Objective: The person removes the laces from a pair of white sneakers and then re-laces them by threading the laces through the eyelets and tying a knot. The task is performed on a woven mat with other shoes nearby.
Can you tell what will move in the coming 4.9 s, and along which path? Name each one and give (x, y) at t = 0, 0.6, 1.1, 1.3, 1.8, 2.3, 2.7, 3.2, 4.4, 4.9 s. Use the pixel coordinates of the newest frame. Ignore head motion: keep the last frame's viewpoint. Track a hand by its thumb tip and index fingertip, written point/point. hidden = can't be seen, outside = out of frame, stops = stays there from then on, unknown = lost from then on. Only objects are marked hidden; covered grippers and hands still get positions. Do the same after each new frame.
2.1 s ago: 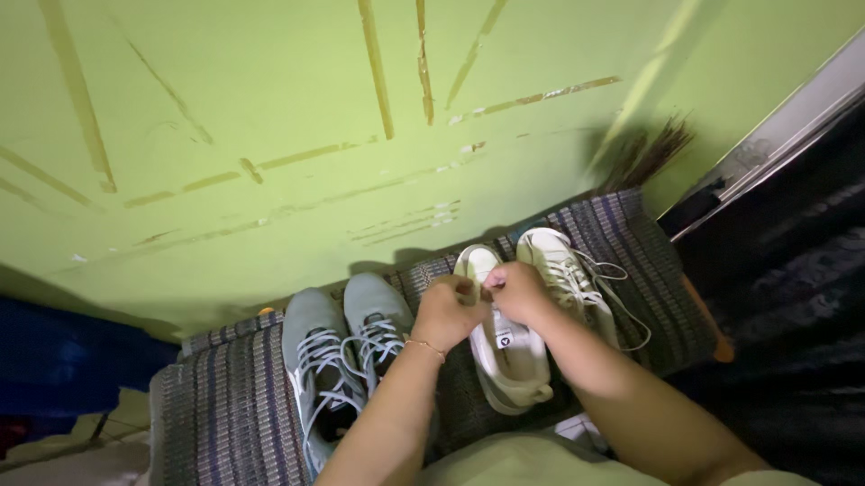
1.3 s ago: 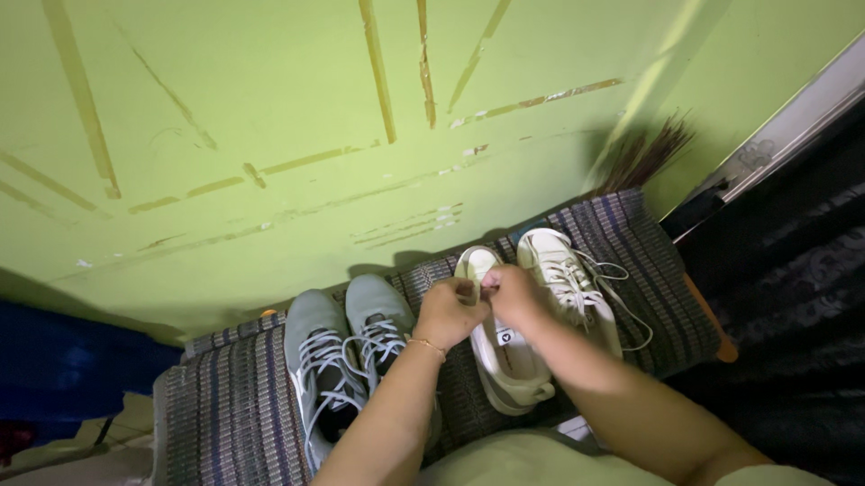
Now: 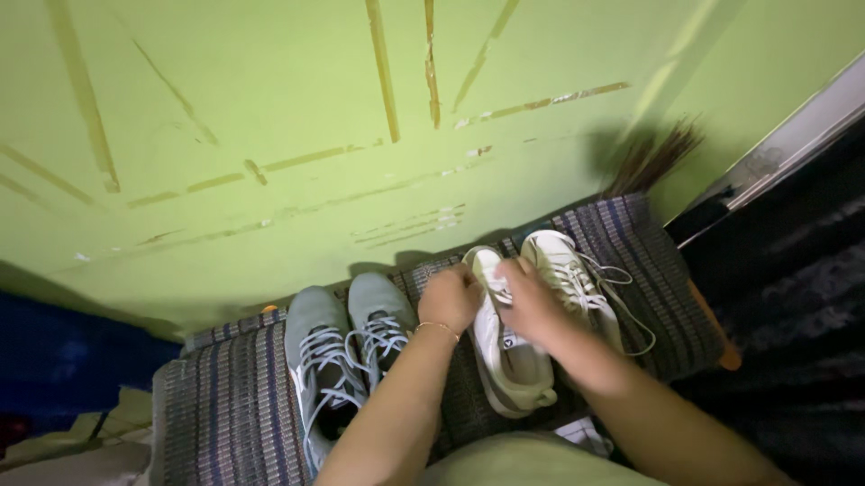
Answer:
white sneaker: (506, 335) (503, 330) (520, 343) (523, 345) (522, 351) (524, 358) (527, 355) (532, 353) stops
white shoelace: (492, 283) (462, 269) (470, 289) (482, 292) (463, 286) (483, 295) (484, 292) (469, 285) (479, 285) (495, 260)
left hand: (474, 289)/(469, 287) (417, 238)/(417, 240) (467, 282)/(457, 273) (482, 299)/(473, 300) (418, 278)/(417, 273) (467, 301)/(460, 288) (471, 293)/(467, 289) (453, 291)/(441, 276) (467, 278)/(454, 276) (466, 211)/(469, 222)
right hand: (502, 305)/(498, 276) (524, 307)/(522, 286) (522, 307)/(523, 304) (523, 303)/(522, 301) (530, 304)/(526, 305) (528, 299)/(524, 299) (525, 294)/(522, 293) (526, 293)/(520, 292) (523, 291)/(523, 284) (528, 284)/(530, 283)

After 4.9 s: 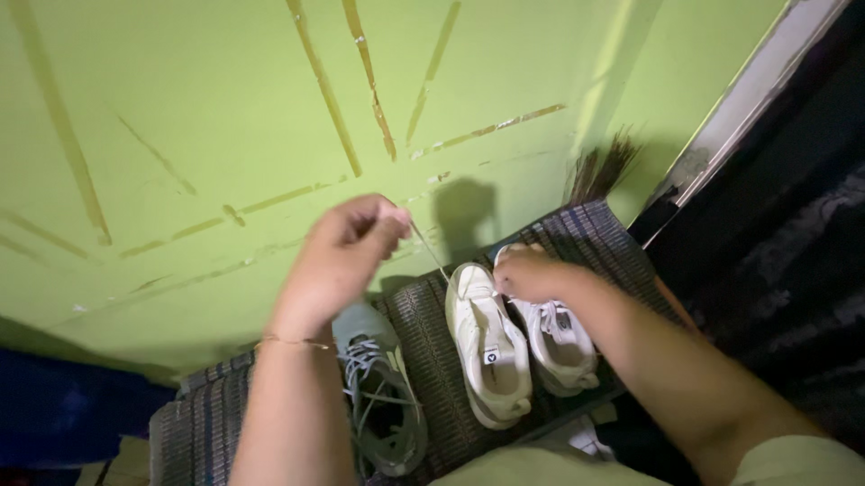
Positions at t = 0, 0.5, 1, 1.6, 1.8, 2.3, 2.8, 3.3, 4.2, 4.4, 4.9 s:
white sneaker: (488, 347) (493, 349) (489, 347) (485, 348) (488, 356) (488, 356) (488, 356) (482, 335) (554, 418) stops
white shoelace: (435, 261) (470, 299) (441, 300) (443, 294) (466, 295) (513, 265) (497, 243) (488, 230) (546, 206) (580, 192) (603, 151)
left hand: (404, 220)/(410, 230) (463, 296)/(454, 288) (419, 293)/(419, 292) (409, 268)/(411, 256) (425, 240)/(438, 241) (465, 81)/(508, 76) outside (477, 313)/(471, 299) outside/(503, 45) outside outside
right hand: (500, 292)/(503, 292) (494, 313)/(506, 300) (505, 300)/(503, 300) (502, 295)/(499, 288) (510, 252)/(511, 261) (597, 20)/(632, 79) unknown

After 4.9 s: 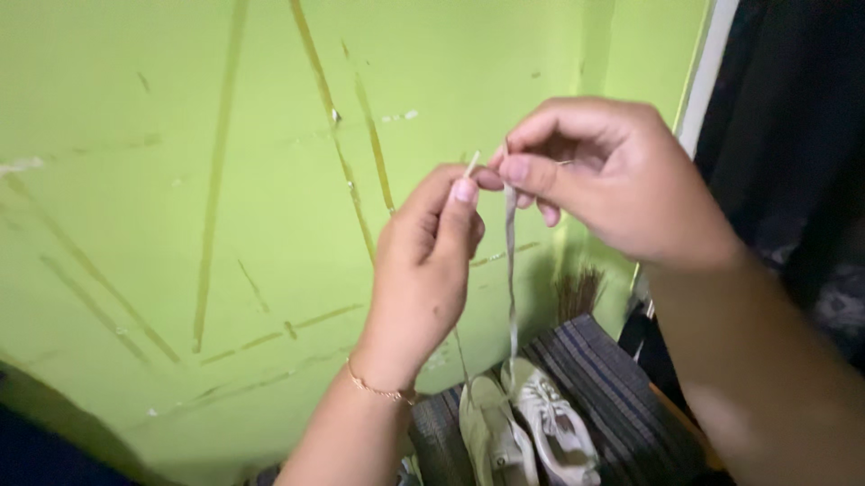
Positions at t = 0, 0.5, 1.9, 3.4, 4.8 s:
white sneaker: (496, 443) (496, 443) (508, 480) (495, 401) (495, 401)
white shoelace: (512, 297) (515, 296) (506, 461) (488, 282) (526, 286)
left hand: (472, 186)/(500, 187) (489, 180)/(487, 170) (481, 420)/(473, 423) (485, 184)/(504, 157) (516, 153)/(507, 115)
right hand: (512, 169)/(501, 164) (521, 159)/(518, 142) (489, 432)/(482, 411) (534, 177)/(514, 186) (559, 134)/(550, 130)

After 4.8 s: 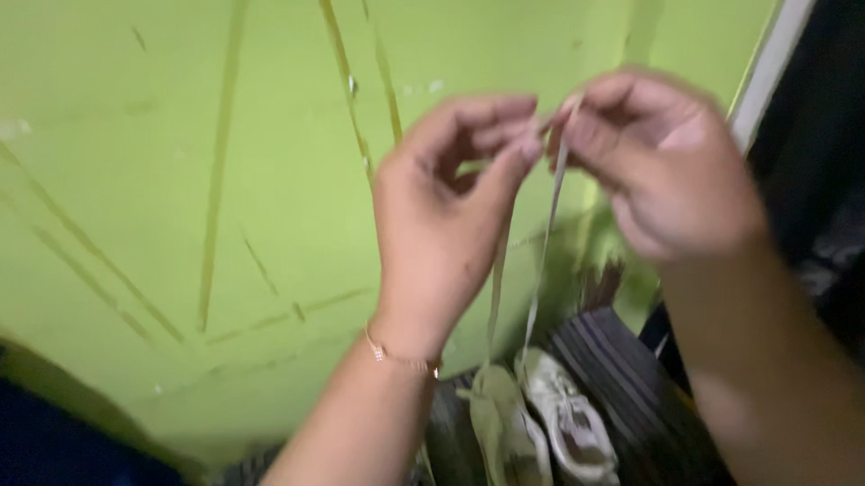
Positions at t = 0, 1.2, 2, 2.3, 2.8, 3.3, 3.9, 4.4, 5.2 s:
white sneaker: (508, 432) (518, 479) stops
white shoelace: (537, 283) (521, 438) (527, 422) (533, 413) (496, 435) (497, 438) (492, 431) (502, 430) (493, 430)
left hand: (532, 146)/(524, 105) (511, 445)/(508, 423) (481, 427)/(477, 425) (494, 437)/(482, 430) (491, 443)/(487, 440) (487, 446)/(490, 439) (490, 434)/(492, 435) (468, 426)/(466, 419) (482, 434)/(476, 434)
right hand: (577, 126)/(569, 122) (526, 431)/(518, 427) (540, 355)/(538, 359) (545, 275)/(537, 276) (499, 431)/(499, 431) (507, 437)/(508, 436) (500, 434)/(499, 431) (532, 450)/(539, 446) (519, 450)/(534, 441)

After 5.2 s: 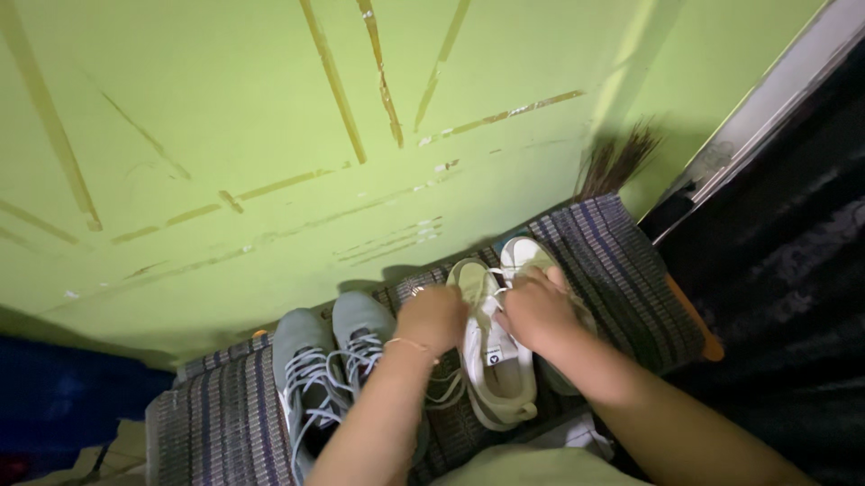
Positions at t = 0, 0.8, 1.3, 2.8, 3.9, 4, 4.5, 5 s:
left hand: (460, 306)/(452, 305) (436, 316)/(431, 315) (462, 307)/(453, 307) (453, 300)/(451, 303) (463, 300)/(460, 297) (466, 298)/(461, 297) (467, 299)/(463, 303) (462, 302)/(455, 305)
right hand: (498, 319)/(514, 310) (523, 294)/(519, 283) (498, 301)/(495, 269) (506, 312)/(495, 247) (504, 285)/(496, 281) (503, 281)/(497, 278) (510, 282)/(493, 278) (498, 290)/(495, 286)

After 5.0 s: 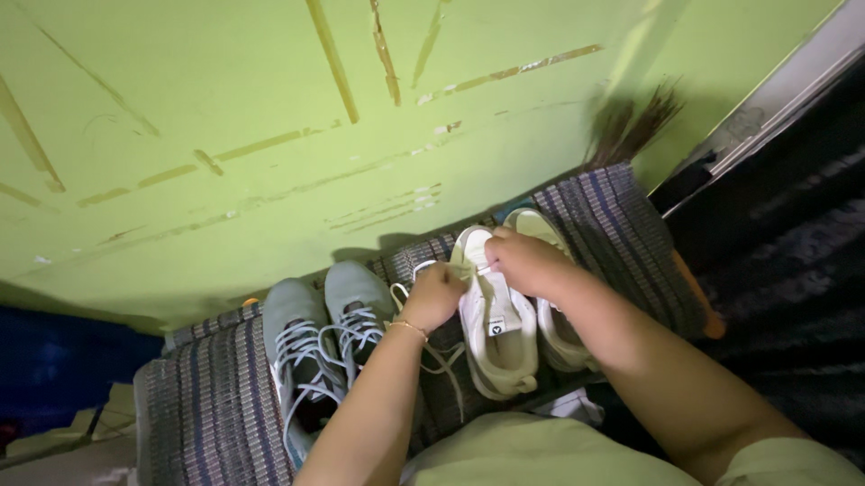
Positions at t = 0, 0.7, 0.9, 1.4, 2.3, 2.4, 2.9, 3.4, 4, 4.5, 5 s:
white shoelace: (472, 274) (446, 302) (444, 292) (457, 239) (458, 279) (460, 287) (474, 276) (422, 282) stops
left hand: (462, 280)/(454, 283) (449, 303)/(445, 313) (441, 278)/(446, 275) (439, 171)/(452, 195) (445, 170)/(481, 200) (460, 189)/(484, 220) (487, 250)/(492, 259) (495, 278)/(497, 276) (497, 275)/(494, 277) (497, 276)/(496, 277) (505, 278)/(501, 275)
right hand: (500, 268)/(497, 264) (452, 269)/(455, 263) (441, 228)/(443, 241) (477, 66)/(473, 120) (470, 206)/(461, 211) (485, 217)/(471, 214) (502, 283)/(515, 271) (512, 274)/(511, 271) stops

